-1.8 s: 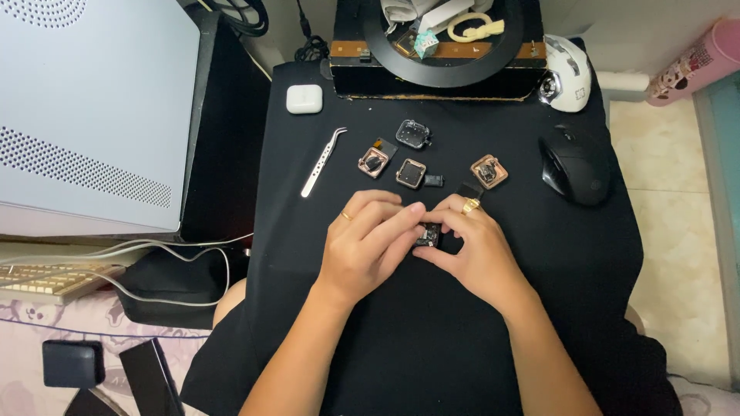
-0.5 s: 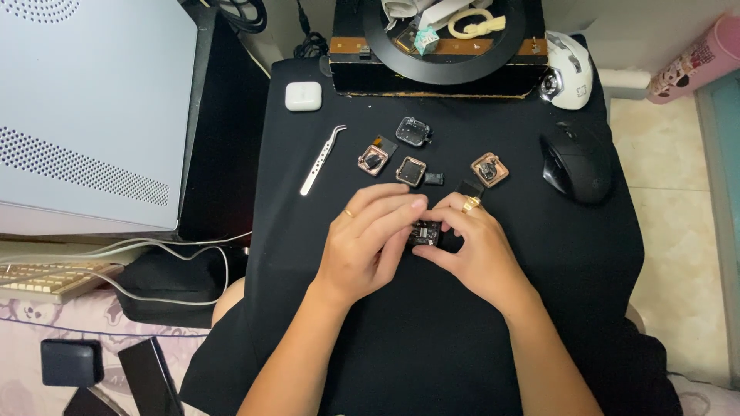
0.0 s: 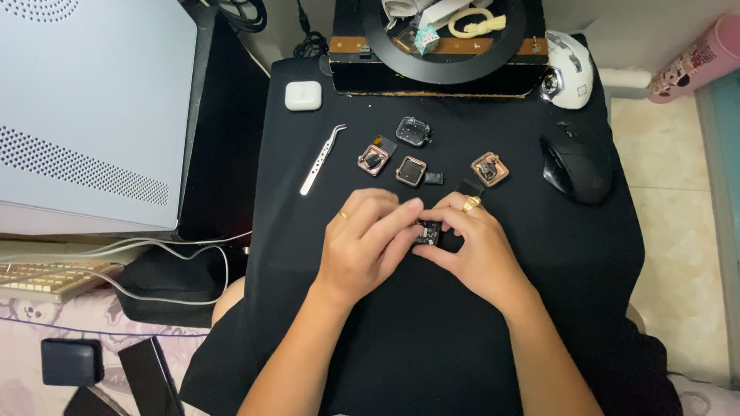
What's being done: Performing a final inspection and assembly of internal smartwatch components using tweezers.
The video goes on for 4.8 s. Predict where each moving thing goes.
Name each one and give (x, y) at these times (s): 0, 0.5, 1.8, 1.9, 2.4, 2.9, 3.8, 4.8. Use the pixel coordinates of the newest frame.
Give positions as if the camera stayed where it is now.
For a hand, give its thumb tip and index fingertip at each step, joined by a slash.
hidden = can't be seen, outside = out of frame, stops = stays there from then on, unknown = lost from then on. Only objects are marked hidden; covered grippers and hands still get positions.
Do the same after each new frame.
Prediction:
black precision screwdriver: hidden (397, 213) (354, 188) (378, 197) (389, 203) (393, 205) hidden hidden
left hand: (413, 221)/(419, 201) (408, 214)/(403, 181) (362, 187)/(328, 157) (389, 198)/(355, 161) (401, 209)/(385, 176) (402, 212)/(390, 178) (414, 222)/(426, 199) (415, 219)/(434, 191)

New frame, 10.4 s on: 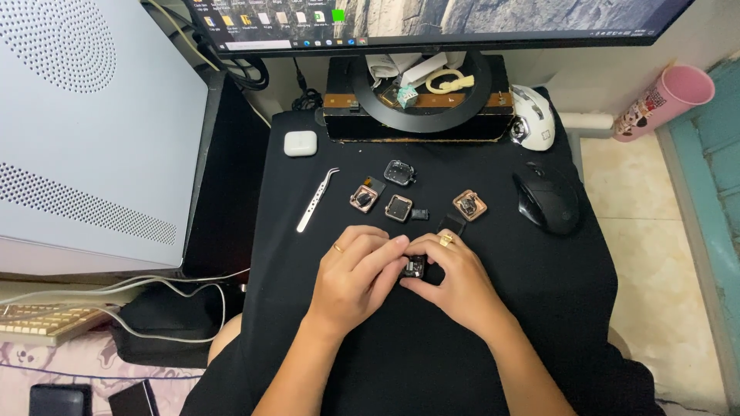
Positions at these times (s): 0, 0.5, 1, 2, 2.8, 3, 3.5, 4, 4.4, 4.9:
black precision screwdriver: hidden hidden hidden (393, 246) (360, 228) (330, 215) (325, 203) (306, 206) (366, 227) (387, 235)
open black smartwatch body with exposed internals: (413, 266) (413, 265) (411, 266) (410, 266) (408, 265) (406, 264) (405, 262) stops
left hand: (399, 253)/(409, 237) (400, 255)/(413, 237) (400, 251)/(405, 222) (398, 248)/(400, 220) (366, 232)/(331, 193) (337, 216)/(318, 194) (325, 198)/(318, 194) (302, 201)/(291, 192) (381, 233)/(342, 198) (398, 242)/(379, 211)

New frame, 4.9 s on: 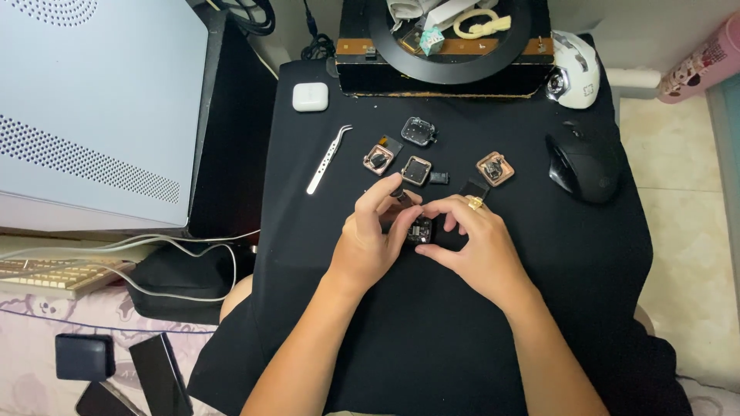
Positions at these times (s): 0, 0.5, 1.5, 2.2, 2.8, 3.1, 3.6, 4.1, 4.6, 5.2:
black precision screwdriver: (405, 200) (406, 201) (427, 210) stops
left hand: (416, 208)/(397, 174) (417, 208)/(401, 174) (426, 216)/(439, 188) (425, 213)/(435, 185) (426, 214)/(432, 182) (426, 216)/(431, 184) (427, 216)/(435, 189) (425, 214)/(431, 184) stops

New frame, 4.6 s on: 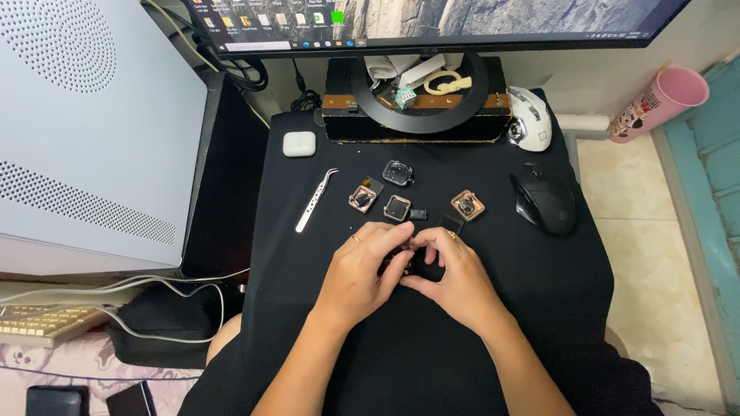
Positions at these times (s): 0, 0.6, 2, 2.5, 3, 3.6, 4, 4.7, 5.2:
black precision screwdriver: (406, 245) (404, 242) (400, 243) (401, 241) (401, 239) (388, 236) (314, 205) (294, 206) (329, 211)
left hand: (408, 250)/(413, 222) (406, 250)/(412, 219) (403, 251)/(406, 220) (403, 250)/(406, 217) (406, 250)/(407, 214) (398, 248)/(378, 205) (324, 212)/(312, 193) (301, 206)/(288, 190) (336, 221)/(295, 182)

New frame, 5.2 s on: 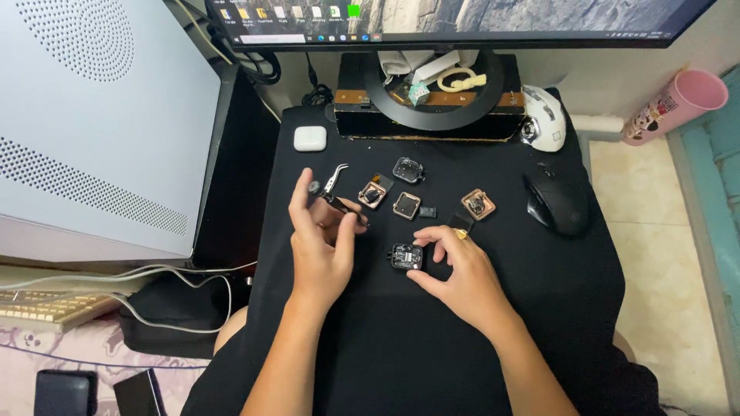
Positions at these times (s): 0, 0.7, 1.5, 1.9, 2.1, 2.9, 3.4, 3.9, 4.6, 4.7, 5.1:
black precision screwdriver: (340, 206) (377, 229) (381, 232) (383, 232) hidden hidden hidden hidden hidden hidden hidden
left hand: (347, 216)/(307, 176) (388, 238)/(366, 192) (391, 242)/(380, 200) (392, 243)/(384, 203) (402, 249)/(419, 223) (404, 253)/(419, 228) (405, 253)/(419, 230) (404, 253)/(413, 233) (406, 250)/(419, 234) stops

